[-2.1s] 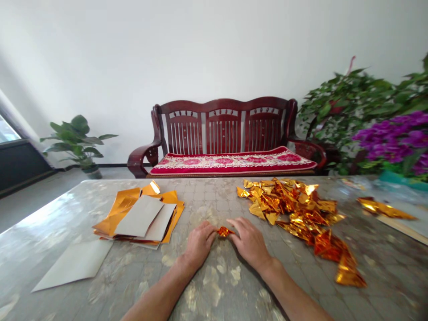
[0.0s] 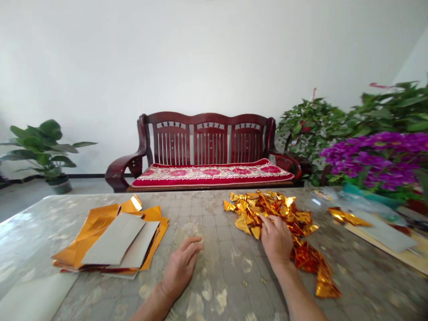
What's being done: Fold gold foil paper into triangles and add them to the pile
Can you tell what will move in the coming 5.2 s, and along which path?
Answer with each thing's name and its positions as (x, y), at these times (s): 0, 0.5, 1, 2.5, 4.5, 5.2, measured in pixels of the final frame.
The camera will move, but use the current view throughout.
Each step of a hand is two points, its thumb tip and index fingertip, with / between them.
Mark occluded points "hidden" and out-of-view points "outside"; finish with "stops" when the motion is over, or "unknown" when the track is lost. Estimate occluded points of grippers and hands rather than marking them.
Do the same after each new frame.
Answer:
gray-backed gold foil sheet: (115, 240) (115, 240) (122, 232) (117, 237) (118, 241) (118, 241)
left hand: (194, 251)/(202, 251) (169, 233)/(174, 233) (128, 249)/(129, 244) (131, 246)/(131, 251) unknown
right hand: (265, 221)/(259, 214) (246, 236)/(235, 237) stops

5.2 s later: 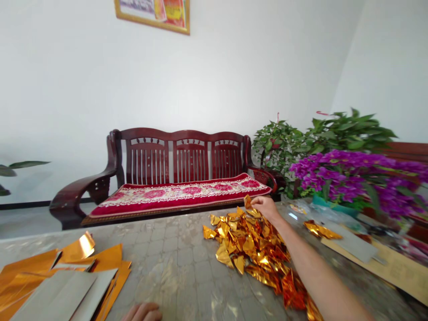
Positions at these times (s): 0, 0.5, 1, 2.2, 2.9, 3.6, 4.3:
folded gold foil piece: (248, 203) (210, 246) (189, 276) (183, 286) (185, 290) (187, 293) (188, 300)
right hand: (252, 205)/(251, 205) (217, 244)/(216, 246) (202, 272)/(196, 276) (196, 288)/(190, 278) (200, 287)/(195, 289) (197, 291)/(190, 294) (199, 297)/(196, 309)

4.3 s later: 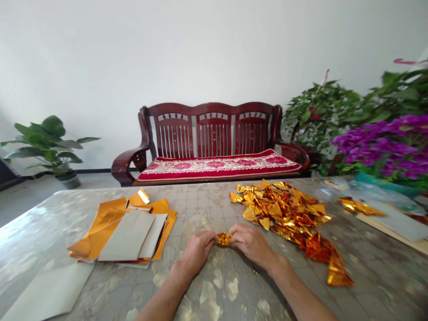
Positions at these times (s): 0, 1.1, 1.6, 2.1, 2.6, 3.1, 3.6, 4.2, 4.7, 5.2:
folded gold foil piece: (223, 239) (223, 238) (221, 238) (222, 239) (223, 238) (223, 237) (223, 237) (222, 234) (223, 237) (234, 221)
left hand: (214, 240)/(220, 244) (216, 235)/(216, 245) (213, 238)/(215, 241) (211, 236)/(216, 234) (215, 233)/(216, 241) (215, 233)/(216, 239) (215, 233)/(216, 240) (212, 227)/(213, 237) (212, 228)/(214, 238) (213, 229)/(216, 235)
right hand: (232, 239)/(230, 245) (229, 236)/(232, 246) (232, 236)/(231, 243) (231, 236)/(229, 232) (230, 232)/(226, 236) (230, 231)/(223, 231) (230, 232)/(222, 230) (233, 225)/(226, 226) (233, 229)/(228, 228) (247, 220)/(242, 213)

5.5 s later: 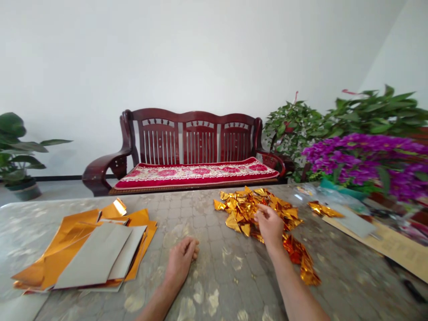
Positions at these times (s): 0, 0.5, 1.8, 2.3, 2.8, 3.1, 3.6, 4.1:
folded gold foil piece: (255, 212) (276, 201) hidden hidden hidden hidden hidden hidden
folded gold foil piece: hidden hidden hidden hidden hidden hidden (253, 220) (220, 230)
gray-backed gold foil sheet: (95, 255) (95, 255) (82, 247) (92, 242) (95, 256) stops
left hand: (196, 240)/(199, 246) (197, 240)/(200, 246) (114, 244)/(111, 241) (110, 239)/(108, 247) (137, 237)/(138, 235) (168, 249)/(170, 252) (170, 253)/(170, 257) (191, 249)/(192, 244)
right hand: (258, 211)/(257, 204) (280, 200)/(278, 195) (220, 237)/(212, 236) (220, 237)/(212, 236) (242, 223)/(237, 217) (259, 221)/(256, 216) (255, 222)/(252, 218) (229, 233)/(222, 230)

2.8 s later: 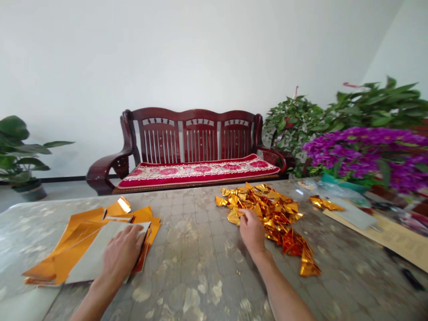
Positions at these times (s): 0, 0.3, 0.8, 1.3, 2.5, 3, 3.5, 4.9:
folded gold foil piece: hidden hidden (254, 215) (222, 225) (202, 234) (200, 234) (199, 235) (197, 239)
left hand: (142, 233)/(143, 231) (172, 244)/(174, 247) (174, 247)/(175, 252) (194, 243)/(195, 239) (209, 234)/(206, 236) (210, 236)/(204, 236) (209, 236)/(204, 236) (209, 235)/(208, 242)
right hand: (244, 218)/(238, 212) (260, 216)/(257, 211) (256, 217)/(253, 213) (231, 228)/(224, 224) (211, 245)/(207, 239) (210, 240)/(208, 233) (209, 240)/(209, 231) (211, 238)/(209, 228)

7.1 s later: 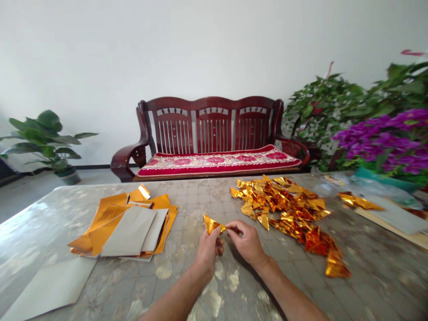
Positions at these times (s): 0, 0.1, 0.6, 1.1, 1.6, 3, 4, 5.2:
folded gold foil piece: (213, 225) (213, 225) (213, 226) (214, 227) (213, 226) (215, 230) (215, 230) (221, 229)
left hand: (223, 225)/(220, 229) (223, 225)/(219, 229) (220, 229)/(221, 231) (219, 230)/(221, 232) (223, 227)/(220, 231) (229, 232)/(226, 240) (228, 233)/(225, 240) (213, 223)/(214, 223)

